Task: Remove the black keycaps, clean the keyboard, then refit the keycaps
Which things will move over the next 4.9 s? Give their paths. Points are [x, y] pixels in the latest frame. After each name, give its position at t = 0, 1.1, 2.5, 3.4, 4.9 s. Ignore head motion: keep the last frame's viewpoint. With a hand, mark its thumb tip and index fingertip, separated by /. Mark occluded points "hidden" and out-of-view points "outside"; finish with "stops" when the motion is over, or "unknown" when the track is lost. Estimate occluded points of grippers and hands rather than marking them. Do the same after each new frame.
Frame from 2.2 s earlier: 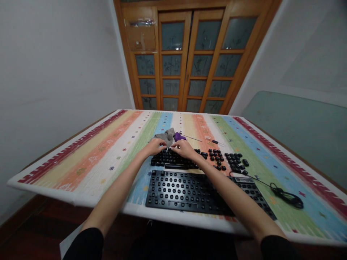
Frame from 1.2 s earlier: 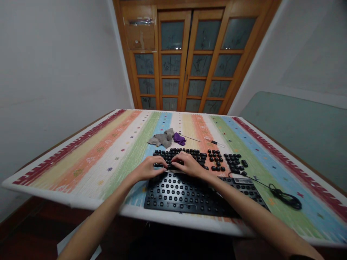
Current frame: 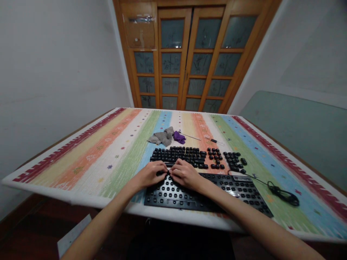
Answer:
black keycap: hidden [171, 148] [177, 171] [174, 174] [173, 173]
left hand: [166, 174]/[168, 175] [164, 175]/[166, 177] [176, 173]/[178, 167] [176, 174]/[177, 173] [177, 148]/[179, 146]
right hand: [170, 175]/[170, 178] [172, 148]/[171, 148] [179, 170]/[179, 170] [179, 173]/[180, 174] [185, 148]/[181, 147]

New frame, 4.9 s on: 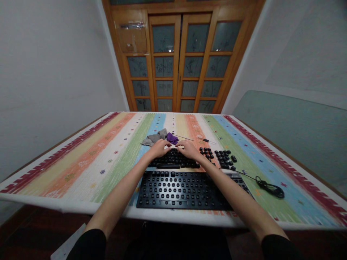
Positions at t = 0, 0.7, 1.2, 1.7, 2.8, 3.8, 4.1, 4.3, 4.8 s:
black keycap: hidden [171, 148] [172, 151] [179, 174] [179, 167] [177, 174] [177, 174] hidden hidden
black keycap: hidden [174, 148] [177, 150] [182, 173] [181, 167] [181, 174] [181, 174] hidden hidden
black keycap: hidden hidden hidden hidden hidden [177, 148] [180, 151] [187, 167] [189, 173]
black keycap: hidden hidden hidden hidden hidden [180, 148] [187, 150] [191, 167] [191, 173]
left hand: [170, 149]/[172, 148] [171, 149]/[173, 150] [171, 152]/[172, 152] [179, 175]/[181, 175] [179, 163]/[179, 164] [177, 148]/[177, 148] [181, 151]/[179, 151] [187, 168]/[186, 168] [188, 175]/[188, 176]
right hand: [178, 148]/[174, 148] [175, 148]/[172, 149] [181, 151]/[178, 151] [183, 173]/[181, 173] [183, 164]/[181, 166] [182, 147]/[179, 148] [189, 153]/[187, 152] [193, 168]/[190, 167] [193, 175]/[191, 176]

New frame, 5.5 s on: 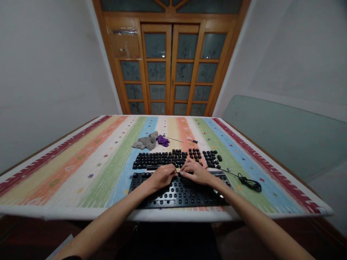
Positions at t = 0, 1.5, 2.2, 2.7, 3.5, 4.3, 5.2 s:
black keycap: hidden [177, 151] [178, 152] [177, 151] [187, 159] [192, 171] [188, 172]
black keycap: hidden [174, 151] [174, 151] [174, 151] [173, 151] [177, 147] [185, 173]
left hand: [177, 174]/[176, 177] [175, 175]/[176, 178] [174, 174]/[177, 178] [176, 175]/[176, 178] [172, 152]/[174, 148] [178, 147]/[179, 147] [185, 177]/[189, 175]
right hand: [181, 173]/[181, 177] [178, 151]/[176, 152] [178, 151]/[177, 152] [177, 150]/[177, 151] [187, 158]/[188, 159] [193, 170]/[192, 171] [189, 172]/[186, 173]

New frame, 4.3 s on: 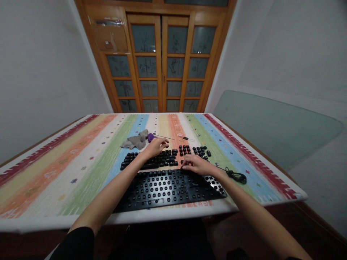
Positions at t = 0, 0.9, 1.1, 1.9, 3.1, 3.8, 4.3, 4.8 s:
black keycap: [168, 145] [176, 170] [176, 171] [176, 171] stops
left hand: [167, 146]/[169, 145] [175, 175]/[178, 173] [174, 174]/[177, 173] [176, 175]/[176, 172] [177, 173]/[179, 171] [177, 174]/[178, 175] stops
right hand: [182, 168]/[182, 169] [178, 170]/[176, 171] [179, 171]/[176, 172] [179, 172]/[175, 171] [184, 172]/[181, 169] [181, 172]/[181, 172] [181, 172]/[181, 173] [182, 176]/[178, 175]

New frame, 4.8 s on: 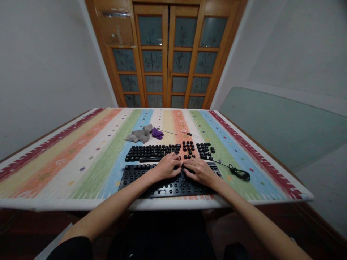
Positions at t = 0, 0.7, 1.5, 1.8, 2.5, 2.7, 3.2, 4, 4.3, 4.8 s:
black keycap: hidden [132, 147] [129, 143] [123, 156] [125, 172] stops
black keycap: hidden hidden hidden hidden [139, 148] [139, 147] [136, 144] [132, 170] stops
left hand: [181, 168]/[181, 169] [138, 142]/[139, 142] [131, 143]/[129, 144] [122, 156]/[123, 156] [123, 173]/[126, 173] [124, 174]/[127, 172] [125, 173]/[128, 171] [124, 173]/[128, 172] [124, 173]/[129, 172] [125, 172]/[127, 176]
right hand: [184, 170]/[180, 169] [183, 164]/[180, 161] [168, 163]/[164, 162] [153, 155]/[152, 155] [138, 147]/[139, 147] [138, 147]/[139, 147] [136, 146]/[137, 145] [132, 174]/[134, 173] stops

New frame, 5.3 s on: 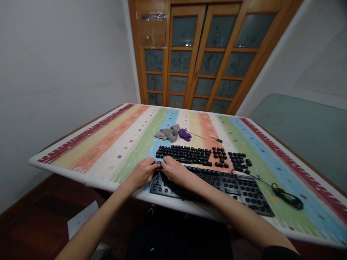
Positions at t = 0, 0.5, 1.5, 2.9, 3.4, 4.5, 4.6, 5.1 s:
left hand: [156, 168]/[158, 171] [156, 170]/[160, 170] [160, 169]/[162, 169] [165, 169]/[165, 170] [171, 144]/[172, 144] [174, 146]/[175, 146] [174, 146]/[175, 146] [171, 143]/[172, 143]
right hand: [162, 168]/[163, 169] [162, 169]/[161, 171] [166, 171]/[166, 172] [168, 167]/[166, 164] [180, 145]/[178, 144] [177, 144]/[175, 144] [177, 144]/[174, 144] [174, 145]/[171, 143]

